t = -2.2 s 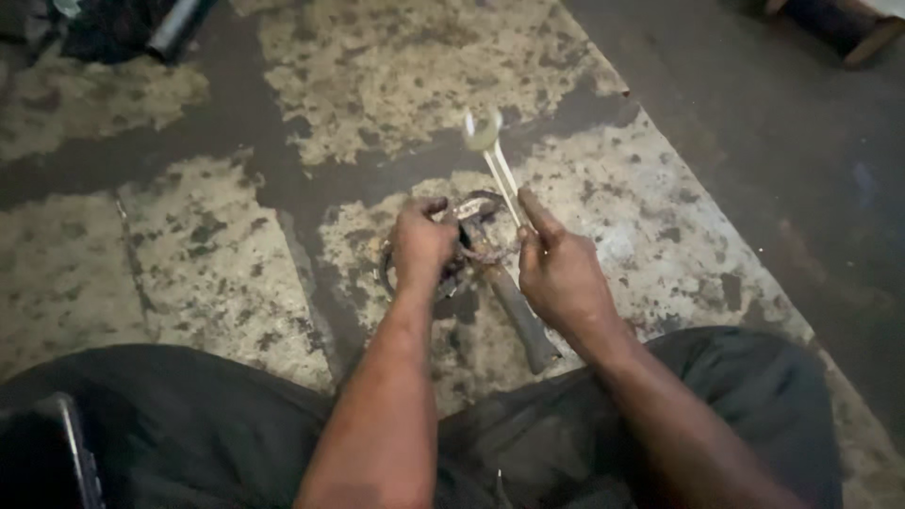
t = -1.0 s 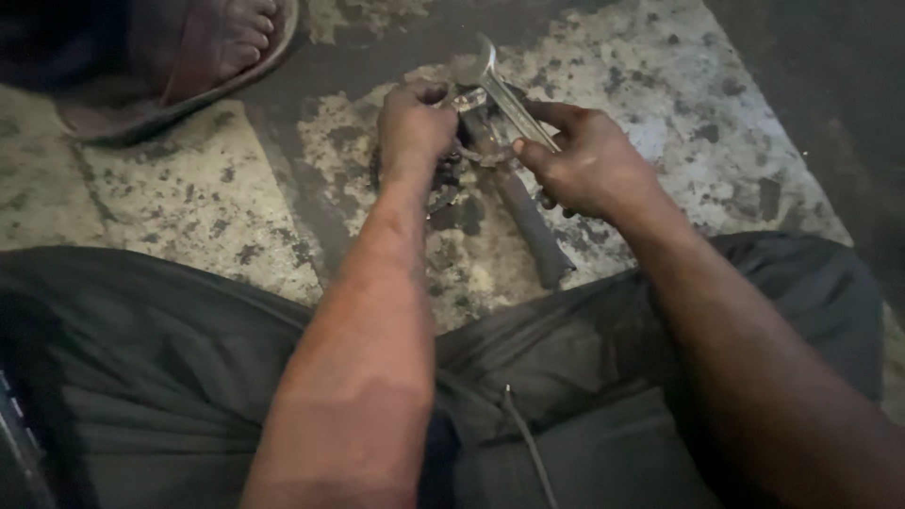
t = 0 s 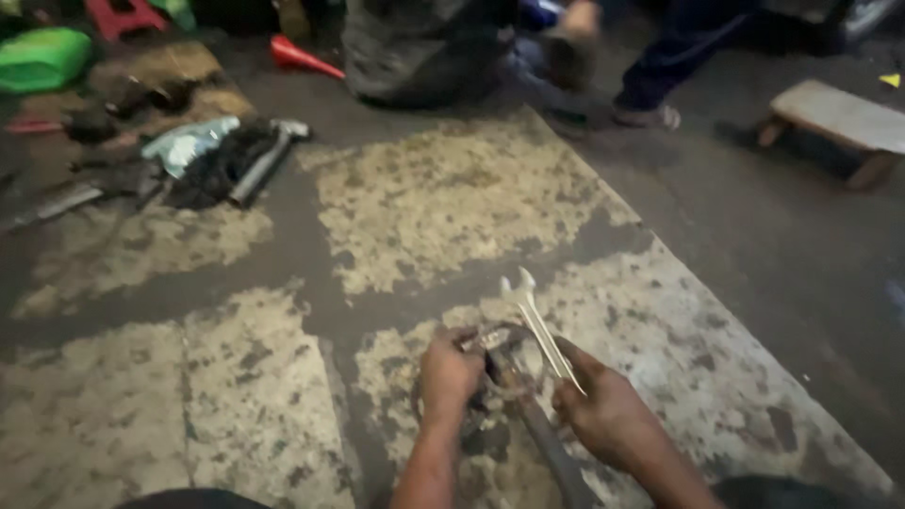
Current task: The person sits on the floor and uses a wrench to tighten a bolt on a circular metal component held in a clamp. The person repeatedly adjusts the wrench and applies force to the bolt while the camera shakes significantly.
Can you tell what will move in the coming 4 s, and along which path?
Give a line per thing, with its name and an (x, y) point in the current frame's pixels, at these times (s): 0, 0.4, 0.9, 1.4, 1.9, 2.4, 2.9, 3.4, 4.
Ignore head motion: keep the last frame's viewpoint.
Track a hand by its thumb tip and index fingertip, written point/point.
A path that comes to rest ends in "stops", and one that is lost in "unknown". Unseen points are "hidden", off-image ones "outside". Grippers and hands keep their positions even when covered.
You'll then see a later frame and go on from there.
silver open-end wrench: (546, 339) (539, 319) (519, 348) (523, 352) (532, 314) (519, 345) (523, 360) (539, 343) (529, 312)
right hand: (558, 385)/(554, 335) (563, 380)/(562, 345) (551, 386)/(538, 352) (549, 392)/(540, 357) (560, 381)/(555, 342) (550, 397)/(539, 358) (541, 386)/(537, 356) (560, 380)/(553, 350) (556, 378)/(558, 343)

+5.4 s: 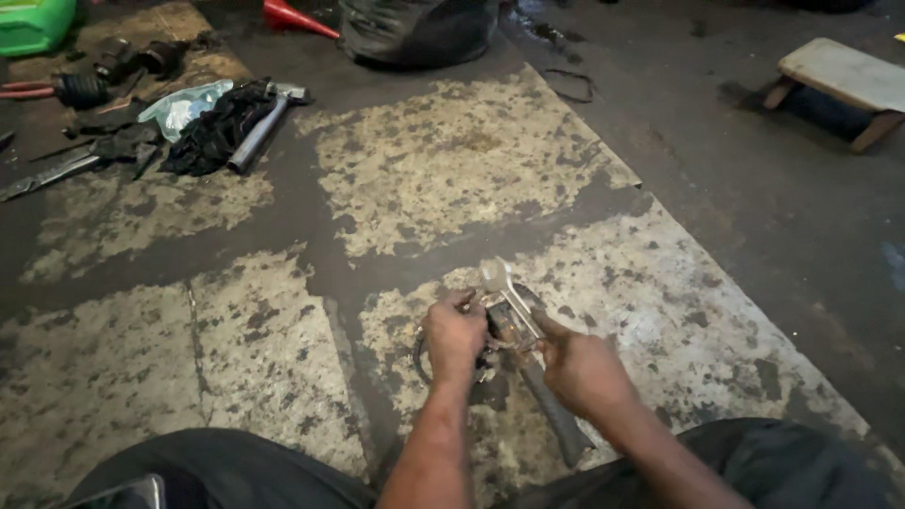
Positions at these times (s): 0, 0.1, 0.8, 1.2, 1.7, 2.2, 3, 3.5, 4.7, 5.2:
silver open-end wrench: (520, 308) (519, 304) (525, 294) (528, 272) (514, 303) (532, 305) (546, 280) (535, 273) (515, 279) (517, 302)
right hand: (548, 331)/(544, 315) (543, 332)/(535, 300) (556, 338)/(548, 299) (553, 333)/(549, 290) (546, 334)/(541, 307) (553, 334)/(543, 303) (576, 336)/(569, 293) (562, 329)/(562, 293) (543, 332)/(531, 290) (546, 336)/(539, 296)

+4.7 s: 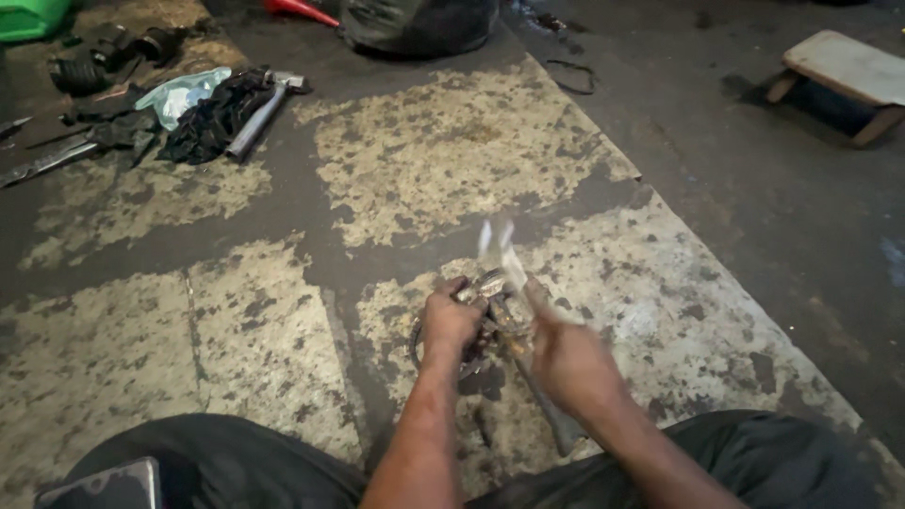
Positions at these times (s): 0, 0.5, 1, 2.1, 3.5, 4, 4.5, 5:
silver open-end wrench: (516, 273) (518, 296) (536, 257) (517, 303) (520, 277) (525, 296) stops
right hand: (543, 327)/(532, 284) (547, 330)/(540, 291) (561, 322)/(559, 277) (540, 335)/(530, 307) (546, 324)/(542, 307) (545, 332)/(548, 286) (545, 331)/(549, 300) (535, 335)/(545, 298)

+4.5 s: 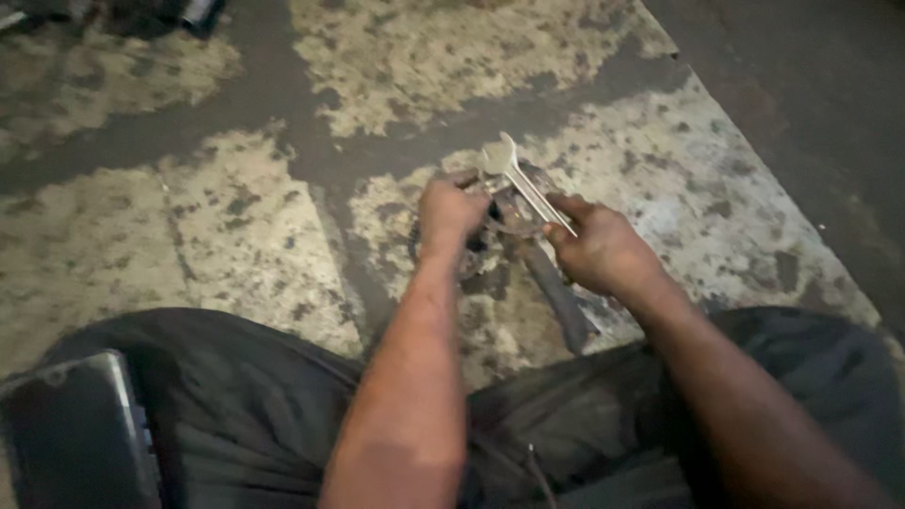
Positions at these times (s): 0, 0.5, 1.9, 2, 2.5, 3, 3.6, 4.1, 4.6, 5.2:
silver open-end wrench: (532, 191) (531, 189) (515, 191) (531, 166) (527, 164) (533, 161) (517, 187) (550, 129) (642, 70) (595, 119)
left hand: (482, 195)/(472, 169) (480, 192)/(467, 170) (477, 189)/(470, 173) (476, 192)/(467, 175) (475, 194)/(466, 178) (474, 192)/(466, 176) (477, 189)/(467, 171) (471, 193)/(464, 176) (483, 200)/(468, 181) (483, 197)/(481, 189)
right hand: (549, 230)/(555, 198) (539, 235)/(551, 196) (530, 224)/(527, 185) (550, 210)/(548, 175) (553, 224)/(547, 193) (555, 206)/(558, 180) (540, 211)/(528, 177) (568, 205)/(562, 197) (622, 118)/(626, 121) (609, 198)/(599, 206)

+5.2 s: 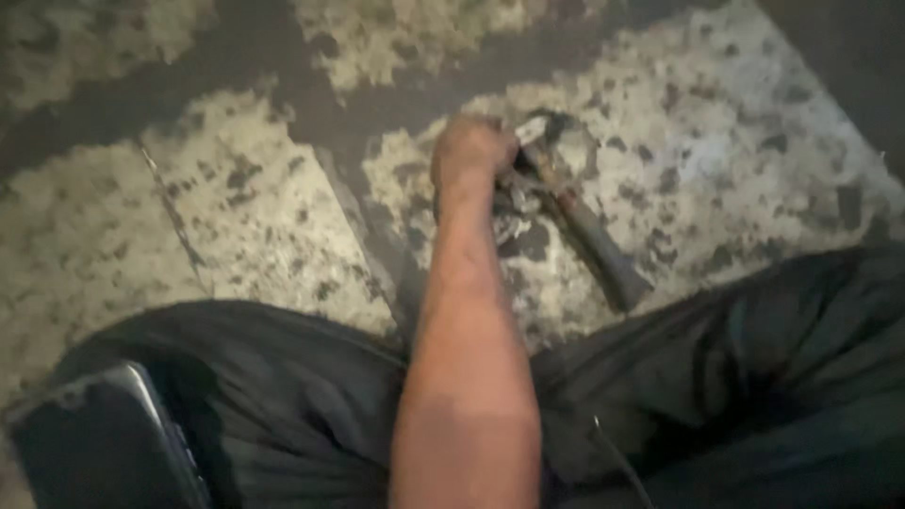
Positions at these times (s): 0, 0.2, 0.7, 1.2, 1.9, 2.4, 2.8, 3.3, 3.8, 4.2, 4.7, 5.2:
silver open-end wrench: (641, 41) (624, 61) (586, 105) (589, 138) (588, 100) (566, 137) (569, 123) (575, 109) (558, 140) (570, 104) (561, 130) (605, 109)
left hand: (507, 150)/(503, 141) (510, 133)/(497, 121) (501, 133)/(489, 120) (499, 141)/(487, 126) (506, 138)/(491, 123) (508, 138)/(493, 123) (509, 141)/(493, 128) (503, 144)/(489, 130) (501, 153)/(487, 132) (502, 159)/(489, 134) (501, 129)/(482, 101) (505, 133)/(491, 119)
right hand: (657, 137)/(643, 148) (718, 88)/(693, 97) (606, 153)/(603, 168) (615, 189)/(605, 153) (612, 170)/(611, 118) (603, 165)/(592, 114) (601, 163)/(591, 116) (608, 174)/(598, 138) (591, 188)/(581, 149) (608, 173)/(596, 124) (595, 163)/(580, 124) (619, 165)/(631, 108)

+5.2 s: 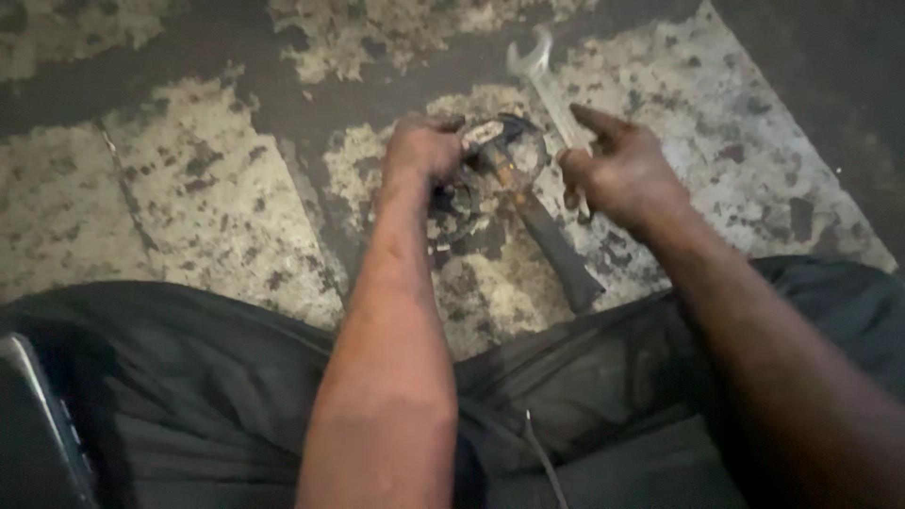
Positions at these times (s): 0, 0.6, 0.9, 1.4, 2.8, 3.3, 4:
silver open-end wrench: (559, 113) (592, 90) (565, 101) (561, 121) (530, 105) (509, 156) (512, 145)
metal ring clamp: (503, 153) (497, 164) (498, 166) (491, 177) (496, 167) stops
left hand: (469, 136)/(456, 122) (460, 154)/(456, 127) (467, 158)/(461, 134) (454, 162)/(445, 144) (457, 160)/(451, 133) (463, 154)/(452, 132) (468, 151)/(456, 132)
right hand: (569, 167)/(585, 114) (593, 131)/(609, 95) (573, 140)/(579, 107) (576, 161)/(574, 124) (556, 174)/(551, 126) (539, 191)/(531, 140) (546, 181)/(538, 146)

